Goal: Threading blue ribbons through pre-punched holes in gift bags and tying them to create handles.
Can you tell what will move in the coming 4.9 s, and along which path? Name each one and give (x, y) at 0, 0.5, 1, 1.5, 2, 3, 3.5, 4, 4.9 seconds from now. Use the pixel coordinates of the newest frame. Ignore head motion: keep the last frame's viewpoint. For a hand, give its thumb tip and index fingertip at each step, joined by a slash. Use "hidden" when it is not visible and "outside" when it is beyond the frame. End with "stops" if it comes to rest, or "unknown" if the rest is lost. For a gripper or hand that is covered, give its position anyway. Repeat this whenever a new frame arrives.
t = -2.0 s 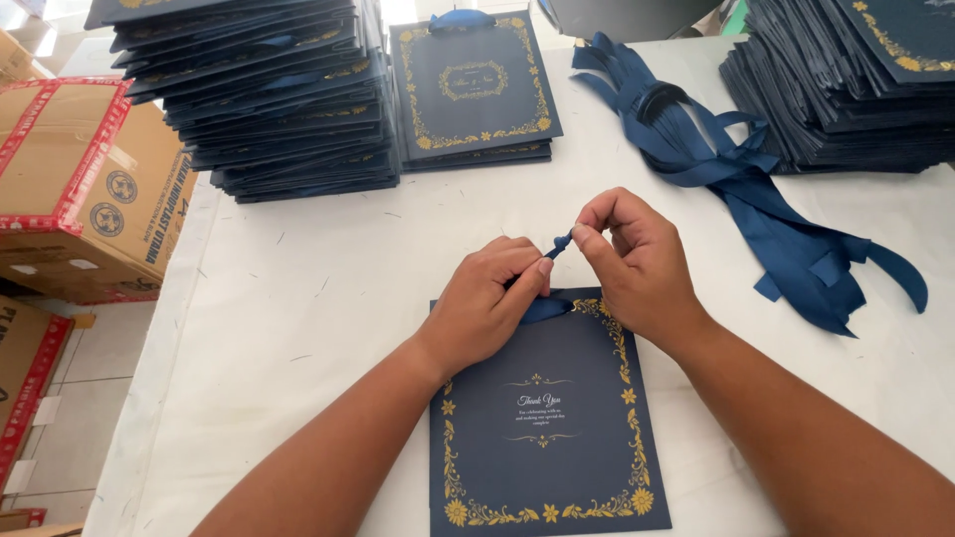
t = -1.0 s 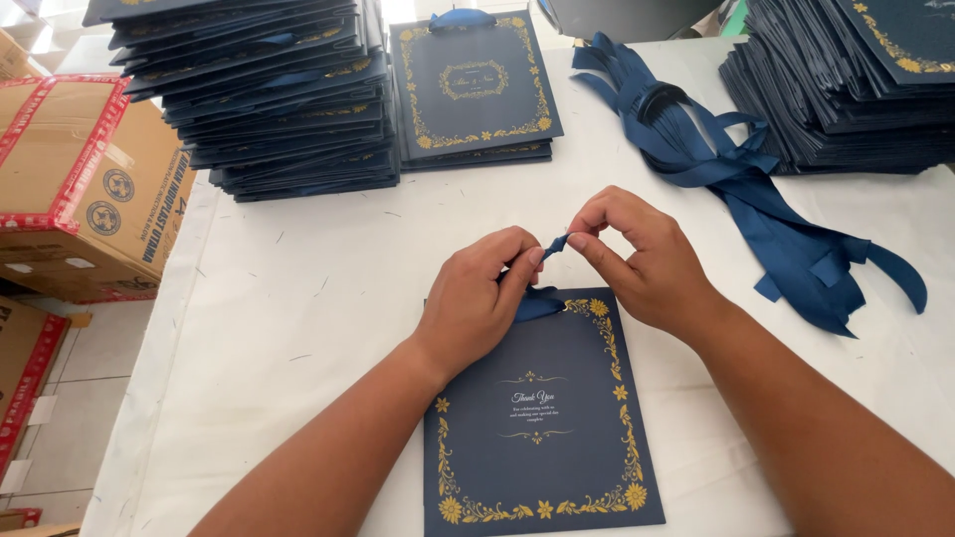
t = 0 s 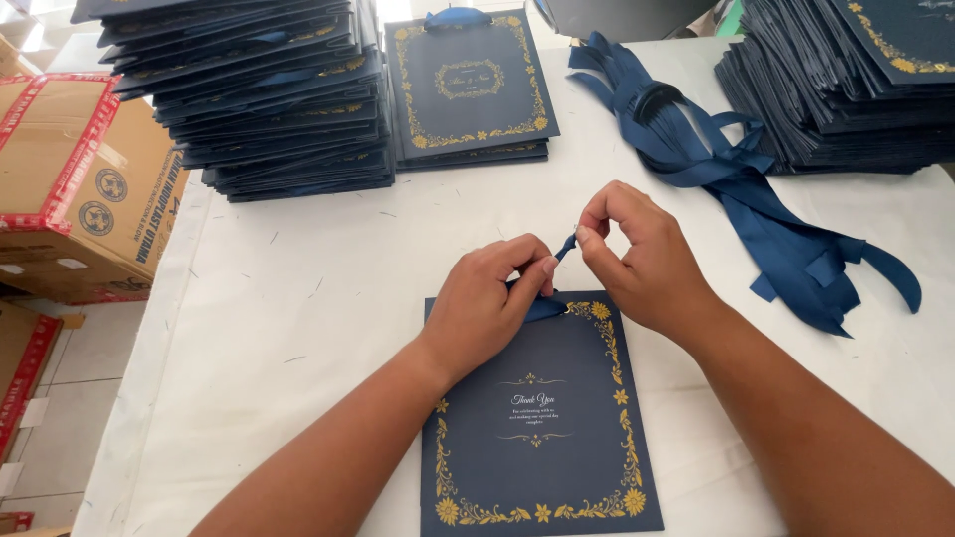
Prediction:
navy gift bag with gold border: (537, 412) (541, 411) (541, 411) (541, 411) (541, 411) (629, 447) (628, 439) (618, 435) (558, 388)
blue satin ribbon: (548, 274) (536, 277) (533, 271) (535, 270) (537, 267) outside (632, 456) (636, 502) hidden
left hand: (551, 260)/(551, 282) (544, 271)/(527, 264) (506, 235)/(506, 239) (496, 234)/(498, 238) (497, 228)/(493, 229) outside outside (536, 529)/(532, 527) (513, 327)/(479, 232)
right hand: (585, 225)/(584, 238) (541, 254)/(544, 255) (554, 240)/(547, 246) (568, 235)/(560, 251) (572, 226)/(561, 237) (718, 496)/(679, 453) outside/(683, 498) outside/(709, 446) (623, 324)/(636, 308)

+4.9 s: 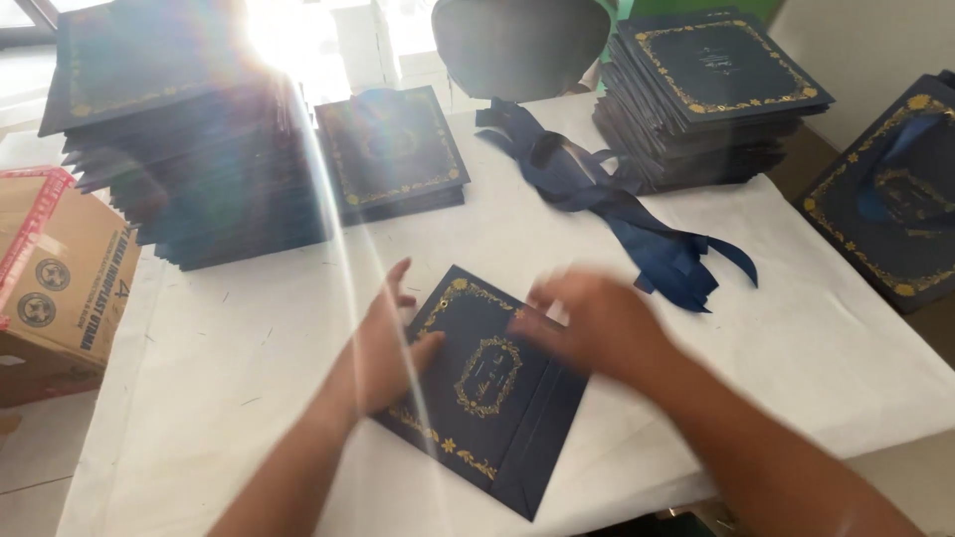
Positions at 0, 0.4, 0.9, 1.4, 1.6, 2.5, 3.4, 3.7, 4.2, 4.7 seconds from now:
blue satin ribbon: hidden hidden (601, 162) (600, 149) (494, 328) (570, 260) (562, 245) (563, 246) (568, 246) (571, 245)
left hand: (439, 337)/(403, 264) (517, 415)/(525, 325) (504, 409)/(511, 329) (507, 356)/(462, 247) (471, 331)/(448, 264) (459, 317)/(454, 296) (446, 300)/(448, 293) (448, 299)/(443, 278) (446, 301)/(447, 291) (448, 305)/(448, 296)
right hand: (524, 320)/(536, 308) (592, 202)/(603, 204) (576, 194)/(578, 193) (580, 163)/(601, 161) (488, 337)/(506, 332) (454, 307)/(426, 263) (459, 294)/(457, 295) stops

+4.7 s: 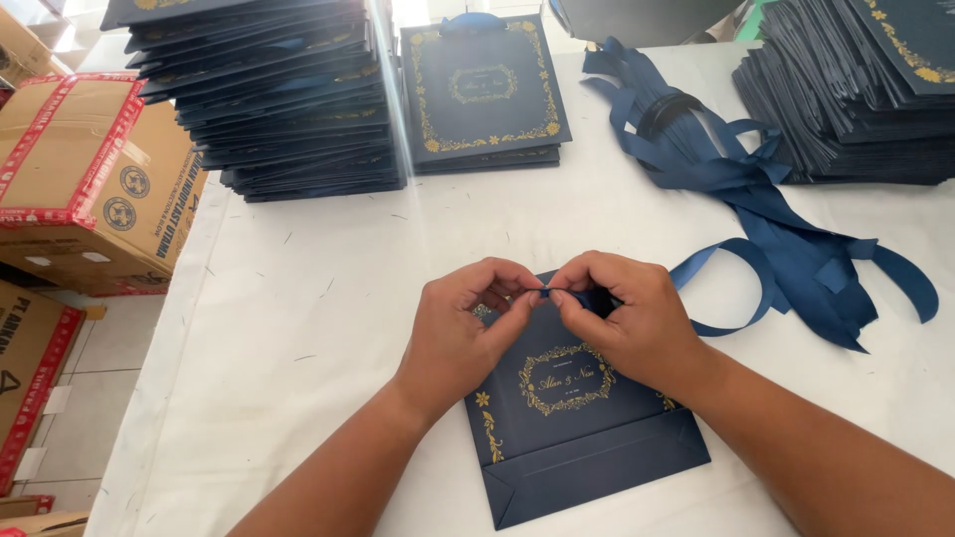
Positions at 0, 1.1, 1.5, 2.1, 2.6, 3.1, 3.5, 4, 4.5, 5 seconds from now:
navy gift bag with gold border: (573, 397) (573, 397) (573, 397) (572, 395) (541, 423) (551, 432) (556, 432) (559, 434) (562, 434) (564, 440)
left hand: (538, 298)/(538, 288) (535, 299)/(529, 281) (529, 297)/(534, 290) (539, 317)/(535, 252) (497, 327)/(516, 311) (512, 340)/(520, 321) (525, 331)/(520, 313) (526, 333)/(522, 316) (527, 333)/(525, 317) (536, 330)/(523, 310)
right hand: (553, 293)/(551, 293) (550, 291)/(549, 292) (551, 290)/(548, 293) (575, 272)/(577, 266) (549, 322)/(558, 322) (544, 321)/(553, 327) (544, 320)/(553, 326) (547, 323)/(551, 329) (547, 331)/(549, 331) (537, 330)/(529, 289)

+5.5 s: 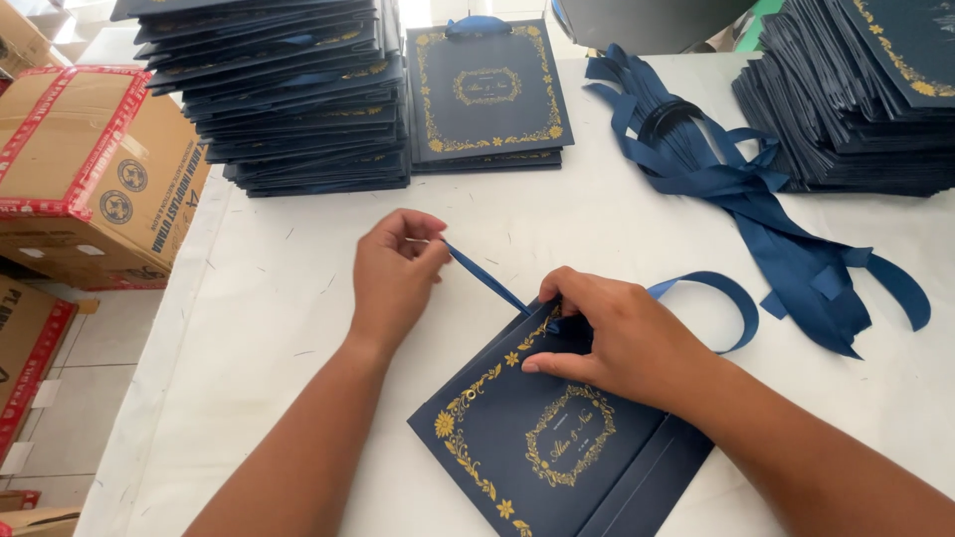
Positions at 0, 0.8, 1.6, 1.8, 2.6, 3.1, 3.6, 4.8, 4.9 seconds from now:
navy gift bag with gold border: (569, 434) (570, 432) (653, 419) stops
blue satin ribbon: (657, 291) (514, 266) (552, 320) (555, 301) (568, 282) (578, 285) (583, 287) (599, 291) (600, 291)
left hand: (443, 254)/(444, 233) (545, 297)/(536, 296) (458, 231)/(477, 206) (557, 306)/(579, 280) (530, 282)/(525, 277) (533, 285)/(532, 249) (541, 294)/(543, 285) stops
right hand: (537, 365)/(543, 299) (552, 317)/(549, 311) (592, 301)/(598, 236) (581, 299)/(550, 241) (579, 292)/(564, 285) (567, 289)/(559, 264) (558, 293)/(551, 268) (562, 296)/(561, 302) (562, 295)/(560, 301)

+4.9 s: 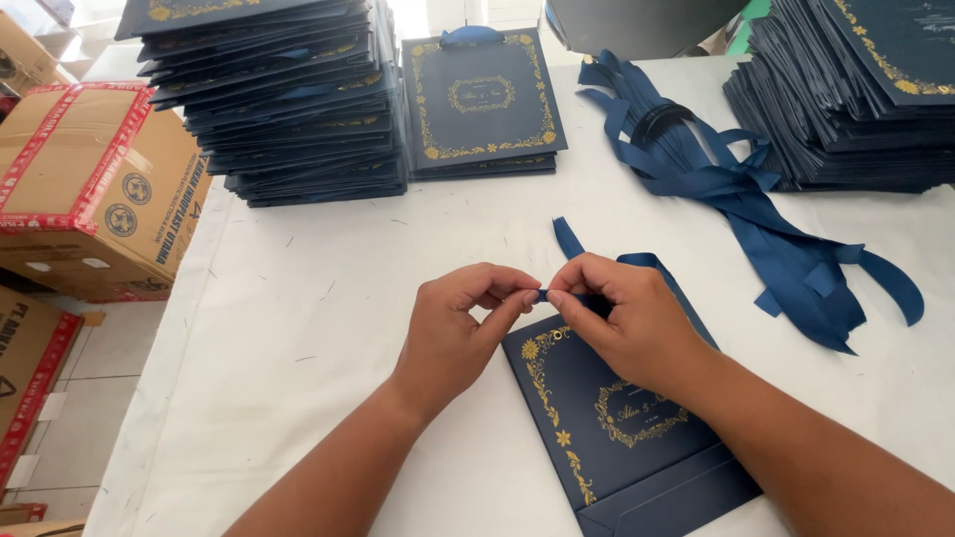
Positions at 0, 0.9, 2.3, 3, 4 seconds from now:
blue satin ribbon: (591, 291) (598, 289) (602, 281) (596, 288) (620, 266)
left hand: (533, 295)/(541, 286) (535, 305)/(538, 295) (532, 301)/(540, 301) (547, 316)/(540, 292) (535, 321)/(532, 336)
right hand: (554, 296)/(553, 302) (548, 302)/(547, 295) (546, 300)/(542, 287) (561, 289)/(562, 290) (556, 338)/(570, 343)

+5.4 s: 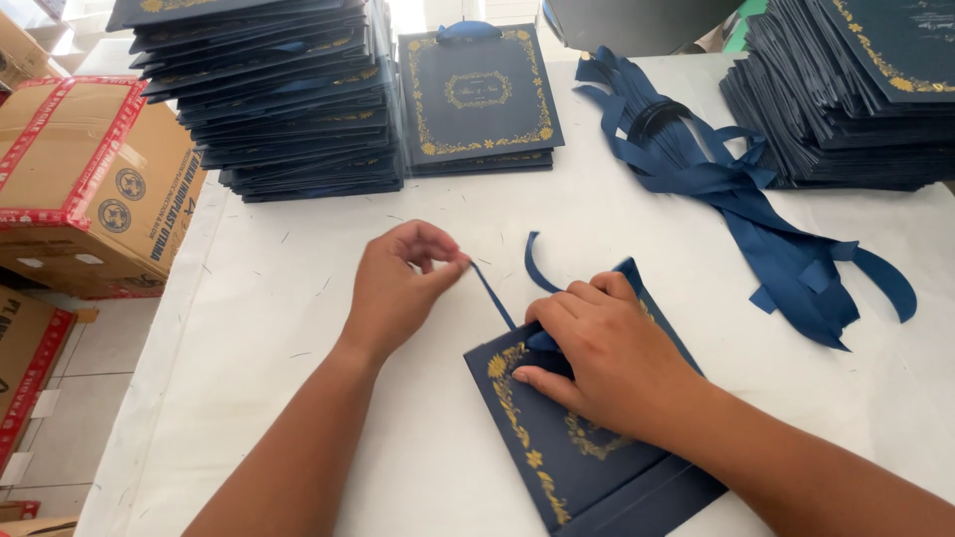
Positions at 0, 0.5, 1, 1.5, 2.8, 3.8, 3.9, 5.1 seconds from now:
navy gift bag with gold border: (600, 413) (582, 425) (580, 426) (567, 433) (553, 454) stops
blue satin ribbon: (545, 331) (550, 314) (540, 317) (522, 308) (524, 324) (520, 303) (520, 303) (526, 270)
left hand: (467, 259)/(454, 260) (490, 287)/(452, 318) (490, 302)/(455, 325) (467, 298)/(457, 309) (498, 294)/(458, 315) (470, 267)/(460, 274) (466, 265)/(458, 273) (520, 220)/(527, 223)
right hand: (516, 374)/(533, 329) (612, 249)/(617, 275) (581, 357)/(582, 308) (543, 315)/(555, 317) (546, 296)/(580, 307) (573, 244)/(573, 259) (571, 241)/(571, 254) (520, 218)/(529, 228)

